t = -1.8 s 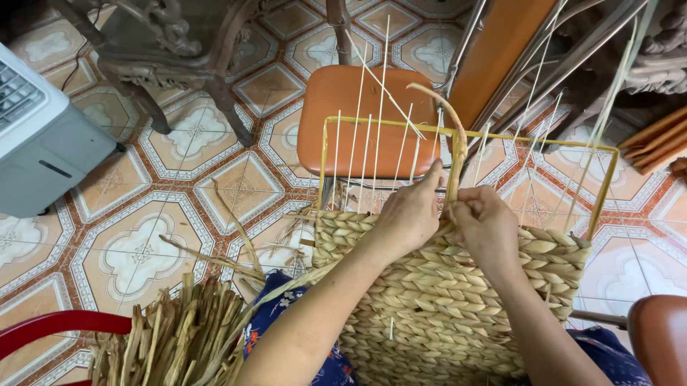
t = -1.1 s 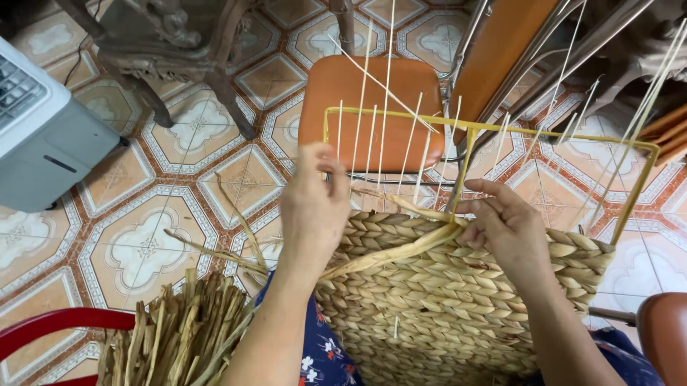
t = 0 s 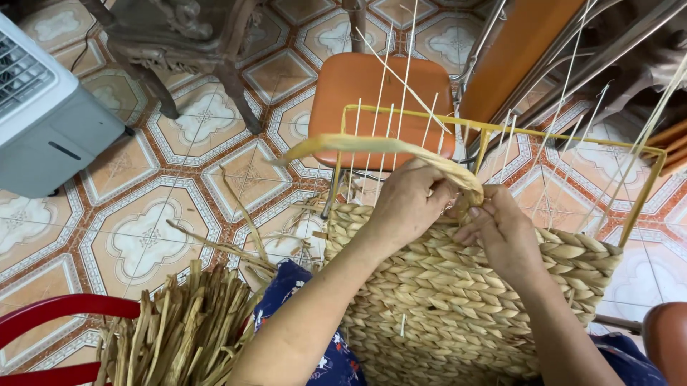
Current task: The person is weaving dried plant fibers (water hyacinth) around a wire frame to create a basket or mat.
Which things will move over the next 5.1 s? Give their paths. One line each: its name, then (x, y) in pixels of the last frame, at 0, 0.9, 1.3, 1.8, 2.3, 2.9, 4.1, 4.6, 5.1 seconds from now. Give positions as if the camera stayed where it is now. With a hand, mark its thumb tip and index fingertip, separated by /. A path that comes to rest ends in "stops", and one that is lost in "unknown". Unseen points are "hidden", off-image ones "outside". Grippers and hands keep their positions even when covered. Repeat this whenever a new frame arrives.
woven water hyacinth panel on yellow wire frame: (464, 268) (468, 270) (461, 270) (458, 267) (454, 272) (456, 273) (477, 353) (469, 350) (447, 310)
wide dried hyacinth strand: (386, 146) (320, 251) (296, 245) (310, 244) (288, 280) (383, 244) (397, 302) (397, 302) (388, 288)
short dried hyacinth strand: hidden hidden hidden hidden hidden (391, 205) (393, 276) (393, 276) (387, 260)
left hand: (456, 179)/(450, 176) (439, 261)/(425, 212) (426, 204)/(413, 195) (418, 160)/(427, 137) (437, 231)/(438, 226) (368, 193)/(370, 191) (341, 273)/(340, 269) (371, 273)/(346, 255) (324, 261)/(321, 254)
right hand: (474, 208)/(469, 199) (452, 209)/(457, 200) (435, 209)/(438, 200) (447, 202)/(447, 197) (442, 214)/(435, 190) (449, 209)/(450, 186) (648, 328)/(638, 311) (507, 305)/(510, 285) (438, 242)/(442, 241)

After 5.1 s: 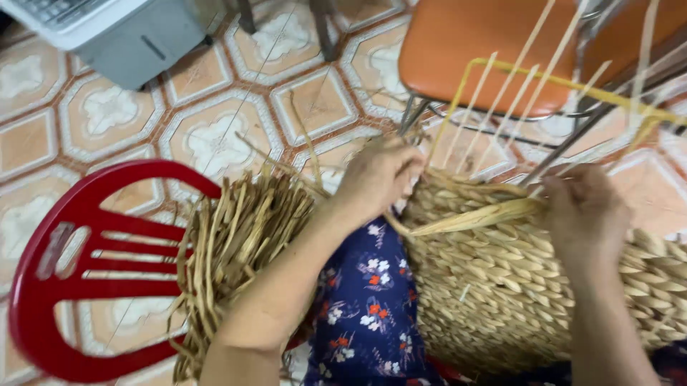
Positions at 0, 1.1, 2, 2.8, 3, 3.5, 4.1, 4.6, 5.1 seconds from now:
woven water hyacinth panel on yellow wire frame: (537, 252) (508, 238) (558, 264) (557, 256) (541, 248) (563, 258) stops
wide dried hyacinth strand: (472, 219) (470, 219) (505, 215) hidden hidden hidden (487, 156) (506, 116) (435, 149)
short dried hyacinth strand: (483, 188) (481, 193) (534, 193) hidden hidden hidden (451, 211) (448, 214) hidden
long thin dried hyacinth strand: hidden (220, 185) (370, 196) (368, 202) (365, 206) (360, 178) (411, 179) (364, 192) (352, 198)
left hand: (421, 170)/(420, 163) (230, 157)/(233, 155) (522, 188)/(521, 185) (511, 235)/(523, 178) (464, 208)/(492, 184) (479, 177)/(486, 175) (453, 132)/(451, 127) (521, 164)/(534, 167) (497, 179)/(513, 125)
right hand: (548, 180)/(553, 179) (559, 181)/(558, 182) (559, 217)/(562, 212) (543, 173)/(556, 181) (555, 173)/(558, 175) (519, 198)/(525, 185) (518, 189)/(526, 182) (540, 185)/(536, 169) (516, 191)/(510, 170)

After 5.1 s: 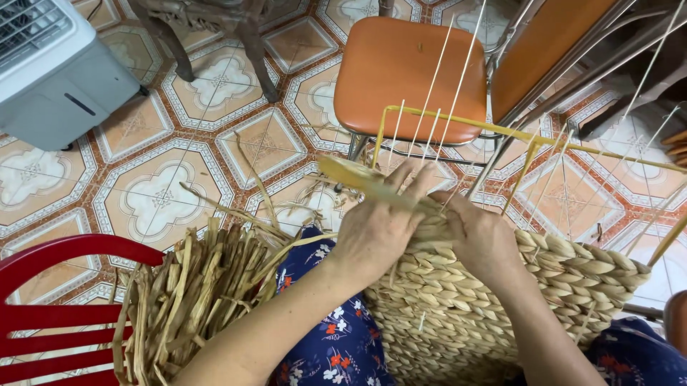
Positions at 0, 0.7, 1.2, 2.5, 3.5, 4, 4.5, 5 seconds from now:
wide dried hyacinth strand: (370, 188) (326, 229) (341, 191) (318, 208) (367, 187) (375, 118) (353, 235) (300, 229)
long thin dried hyacinth strand: (301, 242) (293, 247) (356, 171) (407, 228) (292, 259) (345, 289) (353, 313) (344, 315)
left hand: (424, 214)/(426, 166) (394, 226)/(407, 200) (427, 226)/(414, 222) (404, 217)/(410, 190) (228, 159)/(266, 205) (409, 190)/(420, 195) (409, 216)/(415, 183) (392, 230)/(386, 195)
right hand: (450, 215)/(441, 197) (440, 228)/(441, 201) (436, 202)/(444, 195) (428, 211)/(430, 198) (413, 210)/(416, 200) (427, 201)/(429, 192) (417, 204)/(415, 188) (418, 198)/(422, 191)

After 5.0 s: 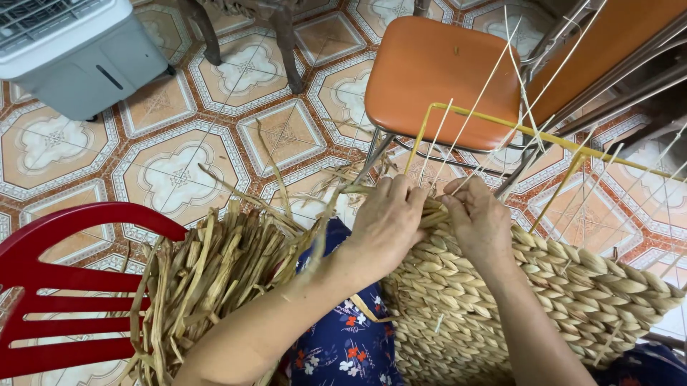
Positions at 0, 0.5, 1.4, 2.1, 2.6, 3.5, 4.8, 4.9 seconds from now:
wide dried hyacinth strand: (327, 220) (413, 211) (295, 237) (312, 229) (397, 189) (407, 178) (294, 191) (302, 203)
long thin dried hyacinth strand: (365, 309) (355, 258) (395, 255) (285, 234) (247, 249) (376, 279) (362, 95) (446, 96)
left hand: (422, 229)/(419, 193) (408, 192)/(409, 199) (394, 205)/(411, 182) (413, 240)/(413, 200) (391, 186)/(390, 180) (397, 179)/(417, 170) (423, 218)/(402, 214) (398, 178)/(398, 161)
right hand: (447, 199)/(452, 193) (431, 209)/(433, 197) (430, 195)/(430, 187) (433, 196)/(436, 192) (414, 200)/(419, 191) (419, 188)/(416, 182) (415, 188)/(422, 178) (413, 182)/(438, 147)

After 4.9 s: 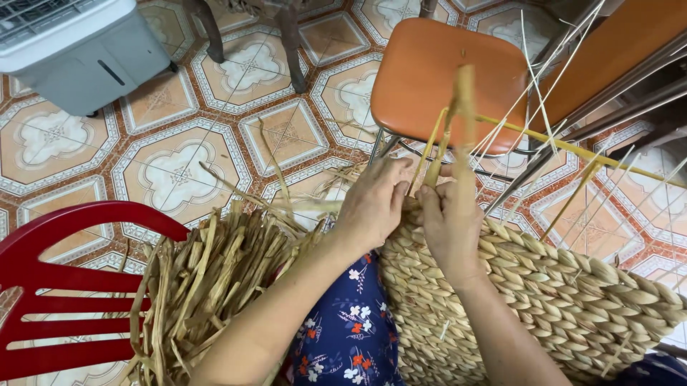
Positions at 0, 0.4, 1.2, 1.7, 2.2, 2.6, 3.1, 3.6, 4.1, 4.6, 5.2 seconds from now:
wide dried hyacinth strand: (311, 206) (384, 215) (387, 216) (313, 206) (422, 191) (472, 155) (474, 219) (476, 260) (493, 206) (495, 189) (459, 215)
long thin dried hyacinth strand: (462, 102) (502, 101) (328, 163) (324, 135) (331, 211) (349, 239) (307, 176) (449, 286) (440, 280) (429, 285) (457, 266)
left hand: (410, 183)/(411, 166) (409, 159)/(421, 160) (362, 169)/(339, 147) (405, 200)/(393, 187) (410, 209)/(416, 199) (406, 212)/(416, 201) (397, 191)/(403, 197) (412, 207)/(429, 193) (420, 197)/(421, 185) (431, 195)/(427, 187) (420, 183)/(417, 183)
right hand: (425, 188)/(451, 154) (416, 181)/(416, 176) (395, 197)/(396, 177) (400, 183)/(409, 176) (439, 194)/(445, 171) (432, 197)/(432, 182) (433, 239)/(441, 241) (442, 290)/(440, 272) (456, 224)/(447, 206) (432, 225)/(432, 213) (468, 243)/(480, 210)

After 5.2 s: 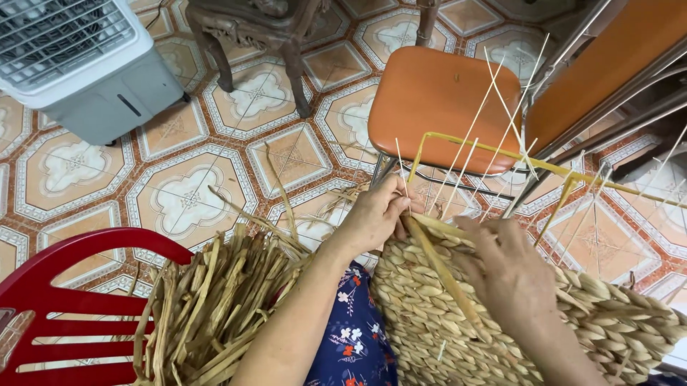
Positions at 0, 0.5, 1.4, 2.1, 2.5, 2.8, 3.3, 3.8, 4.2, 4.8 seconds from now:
wide dried hyacinth strand: (445, 228) (442, 223) (450, 232) (469, 238) (448, 237) (481, 271) (473, 272) (511, 251) (470, 201) (482, 240)
long thin dried hyacinth strand: (445, 279) (479, 204) (461, 275) (463, 214) (486, 218) (465, 222) (471, 236) (527, 335) (505, 333) (487, 285)
left hand: (407, 199)/(405, 199) (421, 211)/(413, 201) (422, 204)/(429, 206) (451, 225)/(439, 217) (429, 211)/(429, 204) (439, 211)/(441, 207) (445, 211)/(447, 213) (458, 233)/(461, 228) (447, 213)/(445, 214) (460, 221)/(462, 226)
right hand: (455, 256)/(465, 224) (465, 213)/(453, 203) (473, 241)/(494, 246) (510, 222)/(508, 205) (466, 197)/(463, 192) (477, 235)/(468, 219) (488, 250)/(496, 250) (496, 254)/(489, 237) (477, 219)/(475, 214) (498, 255)/(517, 256)

